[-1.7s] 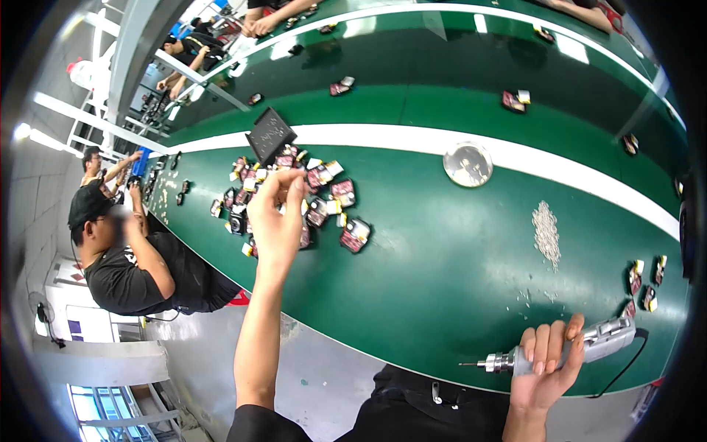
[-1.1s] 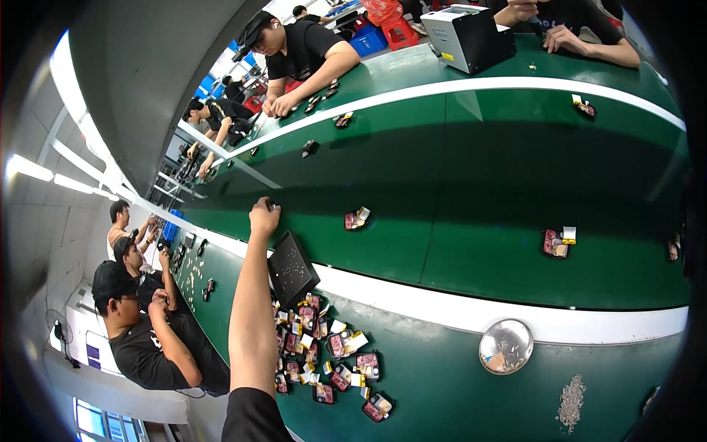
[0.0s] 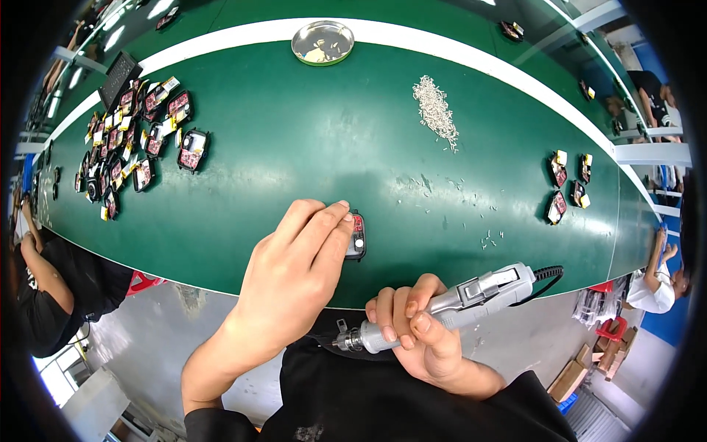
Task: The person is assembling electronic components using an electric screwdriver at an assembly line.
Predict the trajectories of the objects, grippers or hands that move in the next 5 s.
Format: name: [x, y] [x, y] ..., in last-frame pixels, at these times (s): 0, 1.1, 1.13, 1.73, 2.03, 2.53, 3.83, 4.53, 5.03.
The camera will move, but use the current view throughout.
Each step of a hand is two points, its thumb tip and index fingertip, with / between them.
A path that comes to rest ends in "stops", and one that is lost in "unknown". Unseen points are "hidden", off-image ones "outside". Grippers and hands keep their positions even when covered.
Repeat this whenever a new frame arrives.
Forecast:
silver electric screwdriver: [442, 311] [508, 255] [504, 251] [473, 245] [489, 249] [486, 269] [489, 269] [509, 282] [484, 269]
black module with red circuit board: [351, 236] [363, 263] [363, 263] [355, 254] [356, 263] [362, 265] [373, 271] stops
left hand: [333, 251]/[344, 218] [350, 290]/[361, 259] [353, 290]/[362, 259] [350, 281]/[362, 257] [352, 287]/[363, 260] [360, 295]/[367, 258] [358, 289]/[369, 254] [354, 283]/[369, 256] unknown
right hand: [416, 318]/[418, 310] [597, 251]/[546, 255] [592, 247]/[541, 252] [546, 240]/[505, 247] [572, 240]/[522, 241] [581, 259]/[537, 247] [576, 240]/[534, 252] [590, 257]/[564, 263] [562, 236]/[529, 246]

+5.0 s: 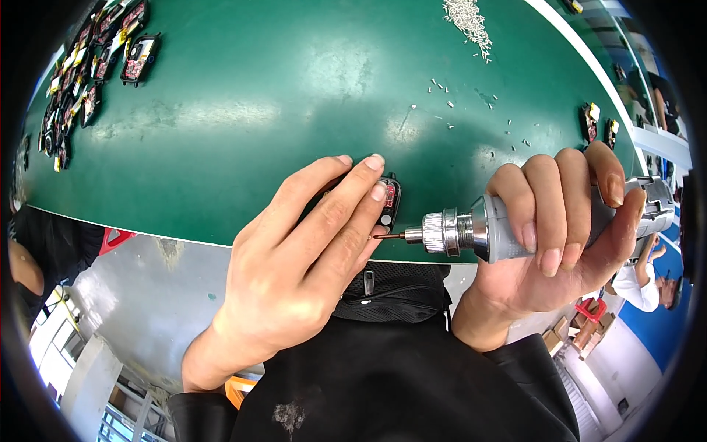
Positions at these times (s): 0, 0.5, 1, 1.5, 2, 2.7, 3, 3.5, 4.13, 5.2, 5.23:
silver electric screwdriver: [547, 223] [531, 213] [529, 176] [548, 198] [543, 213] [544, 209] [560, 203] [556, 185] [549, 192] [569, 215] [568, 215]
right hand: [645, 200]/[621, 202] [632, 173]/[602, 181] [623, 118]/[583, 109] [648, 155]/[614, 148] [664, 183]/[627, 181] [656, 167]/[621, 172] [674, 180]/[640, 171] [669, 174]/[620, 144] [664, 198]/[592, 182] [582, 203]/[565, 203] [578, 201]/[563, 203]

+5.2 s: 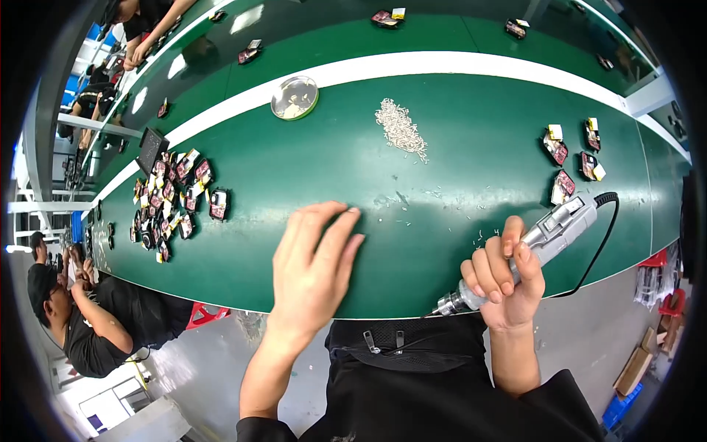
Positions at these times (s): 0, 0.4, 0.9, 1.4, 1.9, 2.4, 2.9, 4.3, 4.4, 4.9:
silver electric screwdriver: [517, 257] [525, 268] [522, 280] [513, 282] [518, 280] [498, 242] [506, 194] [482, 264] [484, 266] [485, 278]
tiny silver screw: hidden hidden [391, 308] [392, 312] [411, 307] [394, 283] hidden [381, 295] [379, 298] [370, 317]
left hand: [347, 236]/[351, 211] [382, 239]/[390, 226] [375, 300]/[388, 309] [380, 301]/[397, 319] [412, 301]/[410, 312] [205, 229]/[213, 217] [134, 181]/[126, 177] [110, 186]/[104, 175] [104, 191]/[101, 180] [116, 182]/[116, 167]
right hand: [523, 243]/[512, 249] [539, 251]/[527, 258] [592, 242]/[569, 252] [589, 239]/[563, 257] [588, 242]/[562, 257] [539, 204]/[523, 214] [516, 198]/[505, 203] [497, 237]/[491, 239] [496, 243]/[488, 241] [488, 264]/[481, 258]

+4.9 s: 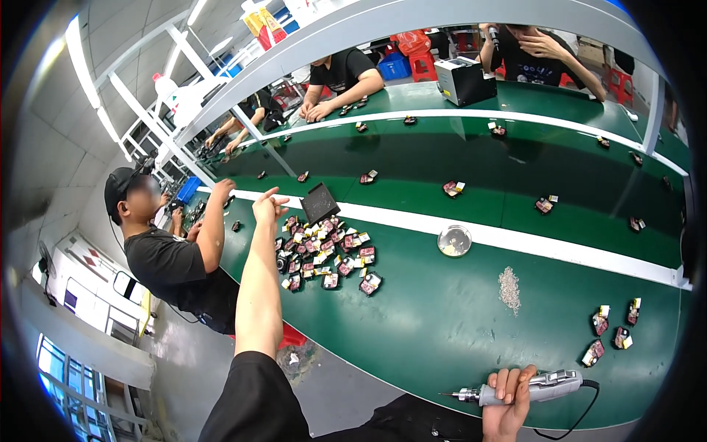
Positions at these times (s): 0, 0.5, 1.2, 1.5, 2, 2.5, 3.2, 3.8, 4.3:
silver electric screwdriver: [521, 390] [522, 389] [520, 391] [529, 392] [528, 395] [527, 390] [545, 377] [537, 383] [540, 390]
black module with red circuit board: [262, 176] [262, 176] [262, 176] [262, 176] [262, 176] [315, 316] [319, 175] [382, 183] [455, 184]
tiny silver screw: [441, 393] [444, 391] [444, 393] [454, 392] [457, 400] [454, 394] [462, 385] [469, 376] hidden
left hand: [273, 200]/[277, 188] [347, 313]/[358, 308] [365, 322]/[373, 315] [372, 327]/[389, 316] [328, 335]/[316, 310] [335, 314]/[331, 301] [341, 171]/[337, 165] [411, 191]/[415, 178] [481, 199]/[492, 180]
right hand: [527, 380]/[524, 378] [527, 382]/[525, 379] [531, 380]/[529, 380] [545, 381]/[543, 380] [544, 384]/[542, 383] [541, 381]/[540, 383] [538, 381]/[536, 384] [535, 385]/[530, 384] [522, 391]/[523, 386]

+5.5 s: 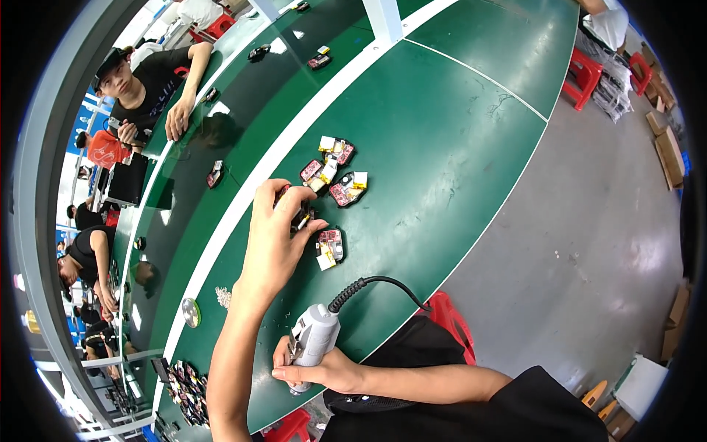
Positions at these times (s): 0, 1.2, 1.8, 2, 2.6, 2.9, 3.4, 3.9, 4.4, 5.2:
silver electric screwdriver: [310, 347] [303, 352] [304, 358] [299, 358] [287, 394] [286, 398] [293, 405] [271, 402] [235, 380] [221, 392]
black module with red circuit board: [296, 210] [297, 228] stops
black module with red board and battery: [215, 173] [187, 205] [174, 286] [195, 361] [216, 392] [216, 395] [247, 391] [268, 392] stops
tiny silver screw: hidden hidden hidden [276, 400] [282, 424] [284, 431] [274, 419] [264, 406] [253, 393] hidden
left hand: [320, 226]/[310, 198] [215, 195]/[202, 190] [201, 280]/[191, 259] [225, 353]/[214, 333] [250, 388]/[234, 379] [247, 388]/[231, 379] [275, 391]/[262, 382] [292, 405]/[280, 390] stops
right hand: [278, 375]/[283, 369] [294, 363]/[297, 359] [297, 364]/[300, 357] [293, 359]/[298, 352] [282, 392]/[288, 387] [281, 398]/[287, 393] [291, 410]/[293, 406] [263, 406]/[271, 401] [203, 378]/[222, 379] [207, 400]/[226, 391]

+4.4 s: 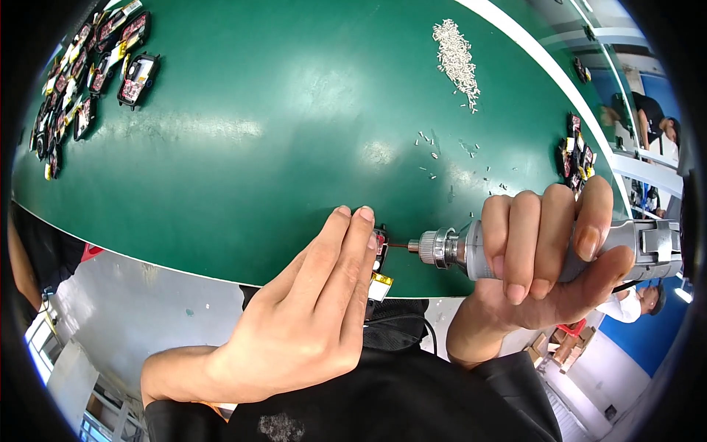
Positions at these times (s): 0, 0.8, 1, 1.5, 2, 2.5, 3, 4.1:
silver electric screwdriver: [547, 249] [546, 264] [557, 294] [596, 314] [547, 277] [549, 277] [573, 292] [565, 291]
black module with red board and battery: [376, 254] [374, 253] [370, 252] [127, 141] hidden hidden hidden hidden
tiny silver screw: hidden hidden hidden hidden hidden hidden [415, 269] [447, 291]
left hand: [328, 286]/[350, 242] [334, 276]/[355, 238] [328, 278]/[355, 240] [134, 179]/[118, 125] [374, 133]/[409, 116] [349, 138]/[361, 134] [405, 266]/[419, 261] [444, 286]/[442, 288]
right hand: [639, 255]/[587, 250] [605, 300]/[544, 267] [501, 345]/[507, 284] [620, 332]/[602, 312] [551, 278]/[532, 276] [555, 279]/[533, 280] [619, 288]/[606, 289] [617, 289]/[603, 288]

